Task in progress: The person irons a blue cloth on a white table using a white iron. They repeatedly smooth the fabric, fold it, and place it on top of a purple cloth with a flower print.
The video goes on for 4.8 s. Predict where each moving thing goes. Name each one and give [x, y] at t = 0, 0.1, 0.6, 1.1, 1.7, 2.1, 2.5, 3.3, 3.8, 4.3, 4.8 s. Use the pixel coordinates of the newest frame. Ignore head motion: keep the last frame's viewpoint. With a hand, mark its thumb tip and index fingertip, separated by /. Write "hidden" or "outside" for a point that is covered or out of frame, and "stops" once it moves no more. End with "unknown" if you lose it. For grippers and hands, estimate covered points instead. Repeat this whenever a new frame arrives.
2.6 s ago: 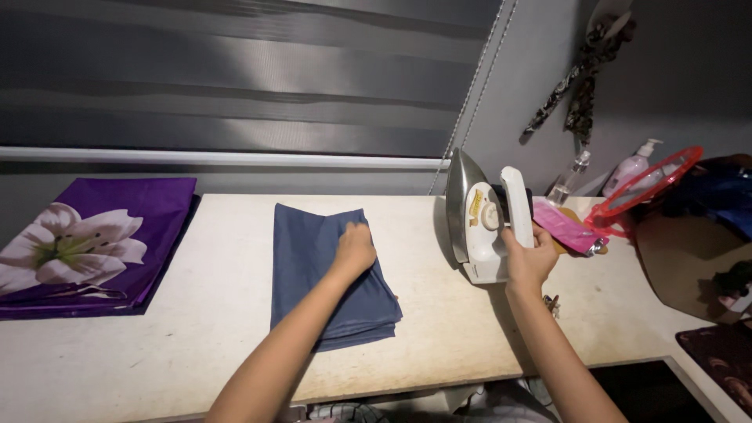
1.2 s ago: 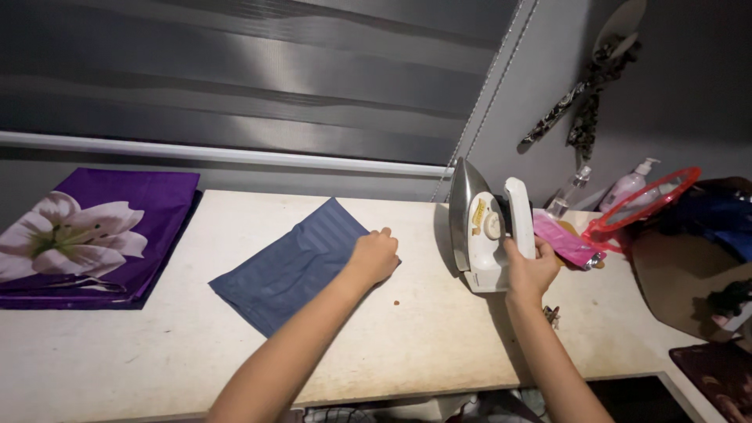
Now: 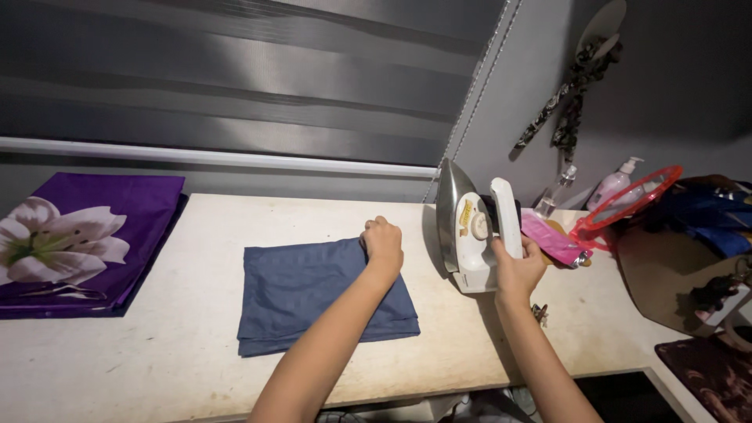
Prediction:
folded blue cloth: [323, 296] [323, 296] [331, 292] [342, 289] [342, 289] [342, 289] [342, 289] [342, 289] [342, 289] [333, 307] [333, 299]
white clothes iron: [475, 229] [475, 230] [476, 230] [478, 229] [476, 227] [472, 228] [458, 228] [340, 249] [336, 250] [331, 254] [333, 256]
left hand: [393, 247]/[385, 237] [388, 238]/[390, 240] [399, 235]/[390, 239] [431, 289]/[415, 261] [419, 287]/[407, 263] [335, 276]/[325, 251] [279, 270]/[284, 241] [283, 303]/[257, 224] [266, 266]/[251, 222] [242, 276]/[242, 269] [242, 260]/[242, 259]
right hand: [496, 240]/[511, 235] [496, 241]/[510, 235] [497, 240]/[513, 234] [497, 238]/[513, 234] [498, 236]/[513, 232] [496, 237]/[513, 231] [483, 235]/[498, 222] [361, 234]/[356, 207] [363, 232]/[367, 220] [361, 235]/[365, 222] [366, 232]/[371, 224]

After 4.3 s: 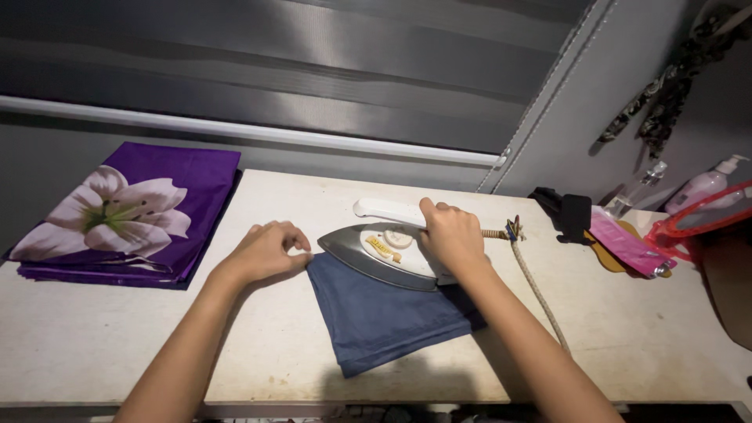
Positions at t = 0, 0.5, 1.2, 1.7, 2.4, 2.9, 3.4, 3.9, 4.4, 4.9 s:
white clothes iron: [394, 247] [397, 249] [393, 254] [392, 256] [393, 270] [398, 297] [431, 313] [457, 286] [449, 248] [448, 230]
left hand: [306, 262]/[304, 253] [305, 245]/[304, 244] [317, 244]/[318, 242] [318, 240]/[313, 242] [332, 249]/[337, 235] [343, 278]/[343, 242] [341, 280]/[341, 243] [338, 313]/[338, 239] [333, 324]/[335, 240] [333, 324]/[334, 240]
right hand: [425, 229]/[431, 216] [433, 226]/[440, 219] [431, 232]/[432, 220] [429, 235]/[434, 224] [424, 244]/[429, 233] [428, 253]/[428, 245] [459, 270]/[461, 260] [490, 265]/[504, 253] [481, 238]/[499, 228] [486, 213]/[489, 208]

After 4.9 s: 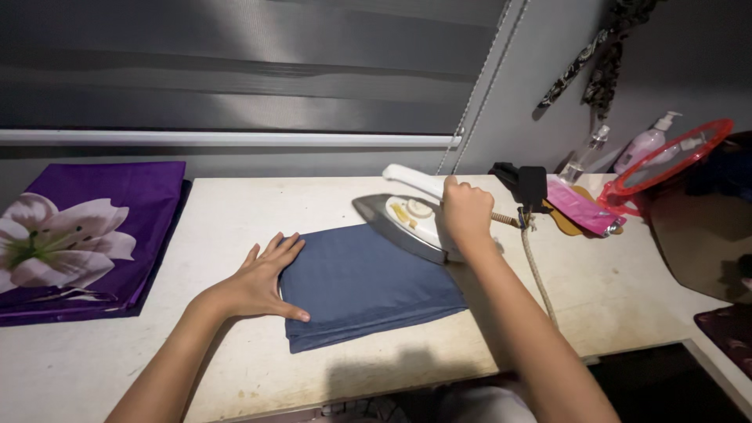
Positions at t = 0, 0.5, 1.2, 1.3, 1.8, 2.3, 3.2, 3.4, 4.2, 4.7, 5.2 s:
white clothes iron: [415, 219] [414, 258] [413, 281] [405, 276] [368, 248] [360, 250] [364, 299] [372, 305] [391, 276] [388, 240] [391, 253]
left hand: [307, 329]/[300, 242] [305, 333]/[300, 244] [306, 333]/[300, 242] [306, 335]/[299, 239] [306, 337]/[294, 230] [278, 235]/[268, 210] [303, 289]/[295, 250] [304, 297]/[294, 250] [305, 317]/[292, 249] stops
right hand: [449, 197]/[452, 192] [447, 233]/[448, 219] [440, 242]/[450, 236] [438, 242]/[444, 232] [398, 228]/[408, 212] [397, 226]/[402, 216] [398, 256]/[399, 245] [401, 260]/[404, 252] [430, 248]/[426, 230] [419, 221]/[429, 205] [433, 227]/[433, 220]

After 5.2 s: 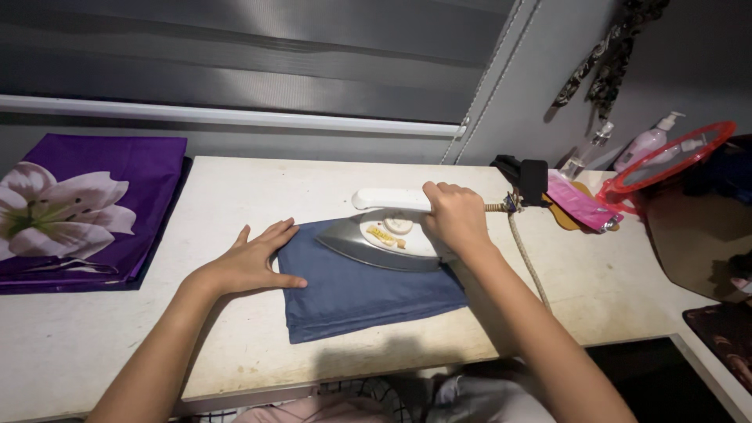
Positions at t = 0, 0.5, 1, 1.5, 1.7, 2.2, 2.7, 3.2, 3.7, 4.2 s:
folded blue cloth: [367, 277] [367, 277] [367, 277] [367, 277] [367, 277] [367, 277] [367, 277] [367, 277] [360, 273] [354, 244]
white clothes iron: [390, 233] [401, 265] [426, 297] [421, 241] [418, 227] [417, 210] [424, 242] [434, 285] [419, 260] [412, 226]
left hand: [305, 291]/[292, 227] [303, 292]/[294, 230] [303, 292]/[294, 230] [304, 290]/[295, 229] [303, 292]/[294, 230] [304, 293]/[294, 230] [303, 293]/[294, 231] [305, 249]/[292, 226] [344, 216]/[341, 218] [335, 191]/[332, 192]
right hand: [433, 208]/[434, 201] [442, 233]/[443, 222] [454, 247]/[461, 241] [459, 219]/[463, 205] [454, 210]/[464, 198] [453, 191]/[459, 185] [468, 224]/[470, 210] [456, 234]/[469, 235] [458, 231]/[455, 216] [450, 199]/[446, 185]

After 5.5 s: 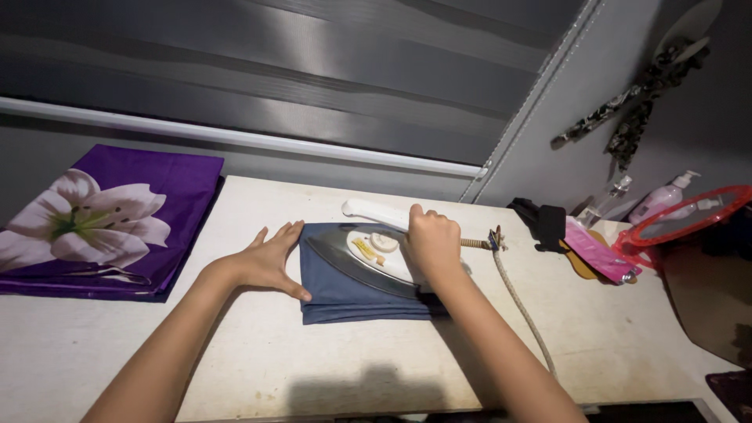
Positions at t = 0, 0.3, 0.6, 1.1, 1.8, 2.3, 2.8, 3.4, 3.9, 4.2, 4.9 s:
white clothes iron: [377, 251] [377, 257] [372, 271] [376, 284] [410, 290] [409, 273] [391, 245] [378, 261] [374, 245] [373, 253] [371, 254]
left hand: [303, 306]/[297, 222] [310, 257]/[302, 223] [317, 252]/[309, 232] [324, 278]/[307, 230] [323, 280]/[306, 231] [312, 299]/[304, 232] [310, 301]/[299, 227] [311, 304]/[295, 216] [310, 300]/[294, 214] [316, 261]/[307, 232] [301, 233]/[314, 232]
right hand: [413, 230]/[419, 223] [414, 237]/[416, 228] [415, 244]/[412, 233] [416, 251]/[416, 241] [459, 268]/[455, 253] [444, 258]/[454, 243] [430, 226]/[434, 220] [418, 239]/[420, 229] [409, 228]/[413, 221] [408, 236]/[412, 224] [409, 237]/[414, 225]

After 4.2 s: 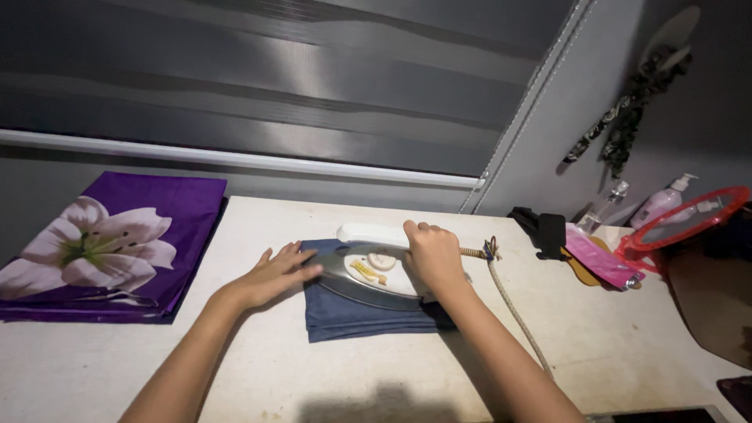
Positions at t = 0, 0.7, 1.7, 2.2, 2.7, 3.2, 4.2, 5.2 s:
white clothes iron: [376, 268] [375, 269] [374, 295] [378, 297] [414, 299] [429, 256] [449, 296] [437, 243]
left hand: [319, 279]/[309, 250] [304, 252]/[317, 250] [322, 281]/[311, 251] [332, 269]/[317, 247] [329, 265]/[316, 239] [336, 271]/[325, 242] stops
right hand: [410, 249]/[413, 237] [411, 250]/[415, 238] [407, 262]/[407, 248] [409, 262]/[409, 250] [447, 270]/[454, 260] [462, 245]/[469, 239] [481, 269]/[477, 252] [473, 226]/[476, 224]

